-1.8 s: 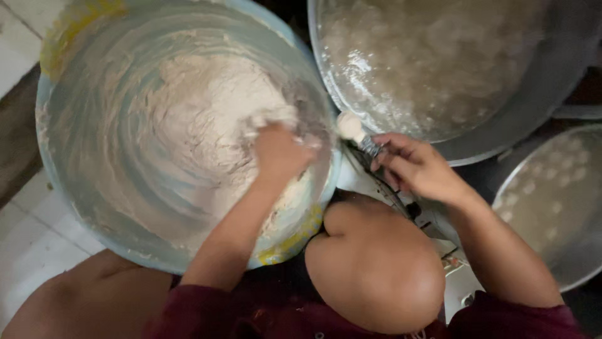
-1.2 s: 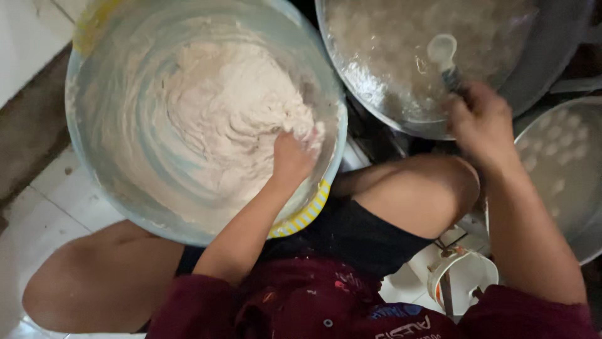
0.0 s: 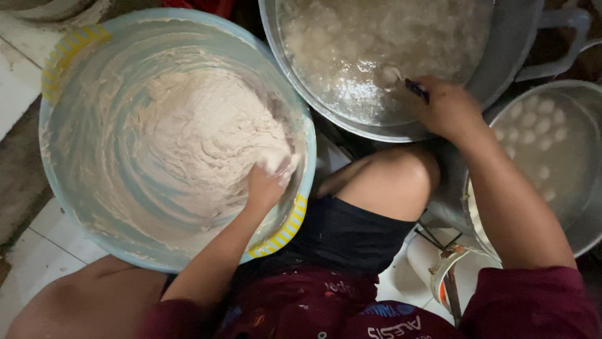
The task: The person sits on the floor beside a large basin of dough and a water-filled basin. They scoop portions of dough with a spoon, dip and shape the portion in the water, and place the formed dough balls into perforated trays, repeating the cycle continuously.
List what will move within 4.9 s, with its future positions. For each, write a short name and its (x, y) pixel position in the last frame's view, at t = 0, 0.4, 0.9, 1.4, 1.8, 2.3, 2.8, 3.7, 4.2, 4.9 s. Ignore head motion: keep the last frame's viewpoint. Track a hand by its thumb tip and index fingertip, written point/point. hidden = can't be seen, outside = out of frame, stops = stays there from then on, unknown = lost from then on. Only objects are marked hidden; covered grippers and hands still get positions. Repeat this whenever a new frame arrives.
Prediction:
small scoop spoon with dark handle: (404, 82) (340, 146) (339, 148) (385, 112) (323, 153) (366, 101) (408, 61) (380, 113) (365, 128) (358, 85)
mass of pale dough: (212, 134) (210, 133) (210, 135) (208, 135) (210, 135) (215, 138) (199, 134) (198, 137) (202, 136) (220, 134)
left hand: (291, 171)/(292, 161) (315, 151)/(301, 154) (296, 149)/(278, 152) (309, 147)/(303, 144) (318, 148)/(312, 147) (248, 119)/(224, 134) (303, 132)/(296, 136) (297, 133)/(276, 139) (312, 142)/(305, 148) (228, 162)/(217, 165)
right hand: (413, 99)/(419, 81) (364, 166)/(359, 147) (362, 165)/(351, 148) (394, 133)/(395, 111) (338, 172)/(327, 149) (379, 117)/(372, 99) (409, 73)/(418, 52) (395, 135)/(390, 116) (384, 149)/(378, 132) (372, 101)/(361, 86)

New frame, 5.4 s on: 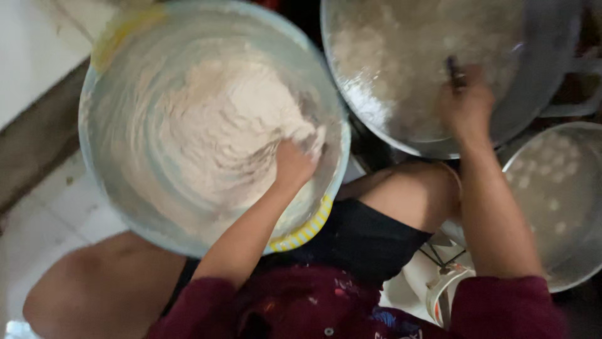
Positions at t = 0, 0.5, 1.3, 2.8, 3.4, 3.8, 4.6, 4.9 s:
small scoop spoon with dark handle: (452, 72) (344, 156) (456, 101) (372, 143) (387, 130) (430, 59) (389, 112) (352, 136)
mass of pale dough: (235, 130) (234, 127) (242, 124) (239, 125) (236, 136) (249, 124) (235, 119) (240, 121)
left hand: (321, 143)/(315, 134) (335, 147)/(332, 144) (323, 155)/(323, 143) (346, 149)/(336, 149) (314, 153)/(281, 144) (222, 111)/(188, 120) (337, 129)/(333, 129) (339, 134)/(334, 130)
right hand: (446, 77)/(458, 64) (363, 174)/(354, 154) (451, 112)/(460, 101) (394, 163)/(387, 144) (408, 153)/(395, 131) (431, 79)/(428, 69) (413, 134)/(404, 125) (369, 152)/(360, 128)

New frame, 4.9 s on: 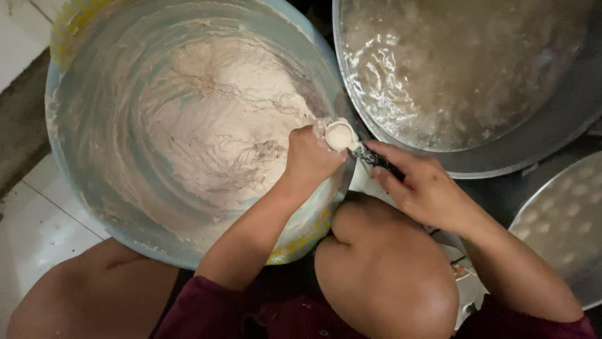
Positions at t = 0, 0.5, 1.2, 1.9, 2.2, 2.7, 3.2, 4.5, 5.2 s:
small scoop spoon with dark handle: (358, 150) (430, 59) (366, 140) (435, 45) (455, 23) (364, 128) (364, 100) (368, 76) (367, 98)
mass of pale dough: (230, 122) (242, 120) (230, 115) (236, 115) (233, 110) (227, 105) (230, 120) (236, 120) (219, 104)
left hand: (345, 139)/(339, 134) (222, 125)/(204, 119) (349, 133)/(339, 128) (254, 177)/(248, 176) (312, 152)/(309, 143) (342, 126)/(332, 124) (304, 110)/(282, 102) (295, 93)/(261, 90) (333, 104)/(321, 104)
right hand: (377, 171)/(368, 141) (438, 83)/(433, 63) (386, 166)/(378, 141) (443, 64)/(433, 54) (454, 53)/(470, 32) (393, 154)/(384, 128) (390, 116)/(376, 104) (388, 92)/(377, 82) (392, 126)/(387, 104)

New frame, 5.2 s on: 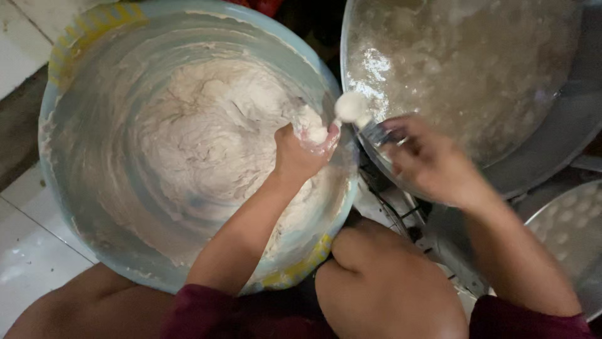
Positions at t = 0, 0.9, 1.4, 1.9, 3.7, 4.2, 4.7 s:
small scoop spoon with dark handle: (368, 125) (403, 51) (424, 38) (356, 143) (440, 49) hidden hidden
mass of pale dough: (221, 130) (232, 137) (231, 128) (224, 130) (242, 137) (240, 163) (251, 140)
left hand: (333, 129)/(322, 129) (211, 151)/(200, 149) (316, 134)/(310, 133) (339, 140)/(325, 136) (215, 75)/(205, 67) (301, 104)/(280, 94) (258, 199)/(256, 194)
right hand: (392, 154)/(387, 131) (410, 75)/(408, 51) (434, 58)/(444, 43) (375, 167)/(367, 141) (450, 81)/(445, 63) unknown

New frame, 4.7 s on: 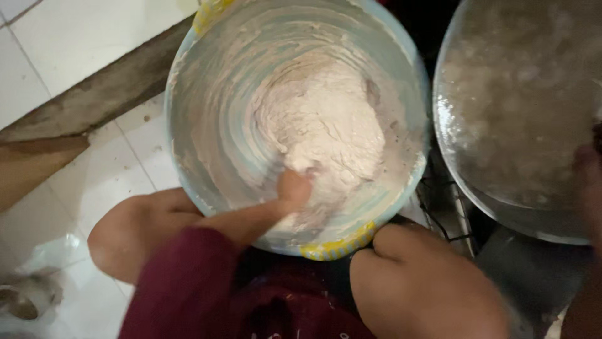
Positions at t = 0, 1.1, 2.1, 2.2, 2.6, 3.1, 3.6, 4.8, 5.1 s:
small scoop spoon with dark handle: hidden (478, 164) (439, 182) (435, 185) (452, 176) (583, 154) (423, 185) (550, 153) (434, 183)
mass of pale dough: (322, 124) (316, 125) (324, 115) (324, 115) (321, 117) (318, 110) (318, 113) stops
left hand: (312, 181)/(311, 177) (319, 197)/(308, 194) (415, 171)/(401, 167) (415, 175)/(407, 167) (383, 153)/(360, 143) (404, 152)/(389, 156) (403, 174)/(397, 166) (379, 154)/(372, 145) (403, 168)/(390, 165)
right hand: (582, 150)/(586, 143) (496, 186)/(486, 168) (468, 217)/(464, 193) (449, 215)/(450, 189) (476, 200)/(467, 182) (564, 183)/(571, 166) (435, 209)/(434, 184) (530, 185)/(530, 179) (446, 213)/(450, 189)

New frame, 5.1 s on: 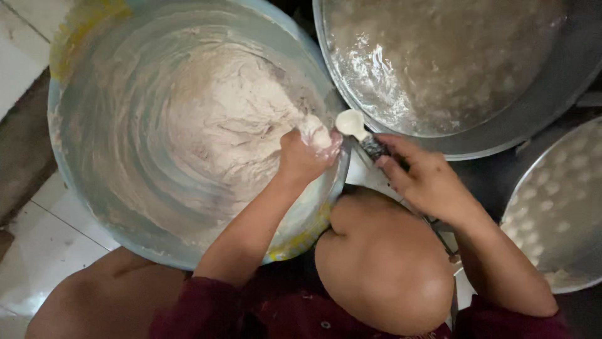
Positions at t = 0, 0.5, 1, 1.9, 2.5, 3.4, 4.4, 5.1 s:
small scoop spoon with dark handle: (365, 138) (365, 131) (422, 85) (413, 87) (471, 55) (455, 88) (356, 146) (447, 20)
left hand: (336, 135)/(324, 137) (321, 143)/(303, 133) (334, 136)/(328, 137) (220, 140)/(189, 115) (335, 132)/(330, 128) (264, 174)/(259, 173) (337, 148)/(325, 140) (308, 114)/(291, 111)
right hand: (385, 162)/(381, 139) (392, 148)/(379, 128) (425, 112)/(423, 92) (430, 108)/(420, 93) (472, 95)/(464, 84) (458, 113)/(462, 87) (380, 165)/(367, 142) (449, 33)/(459, 13)

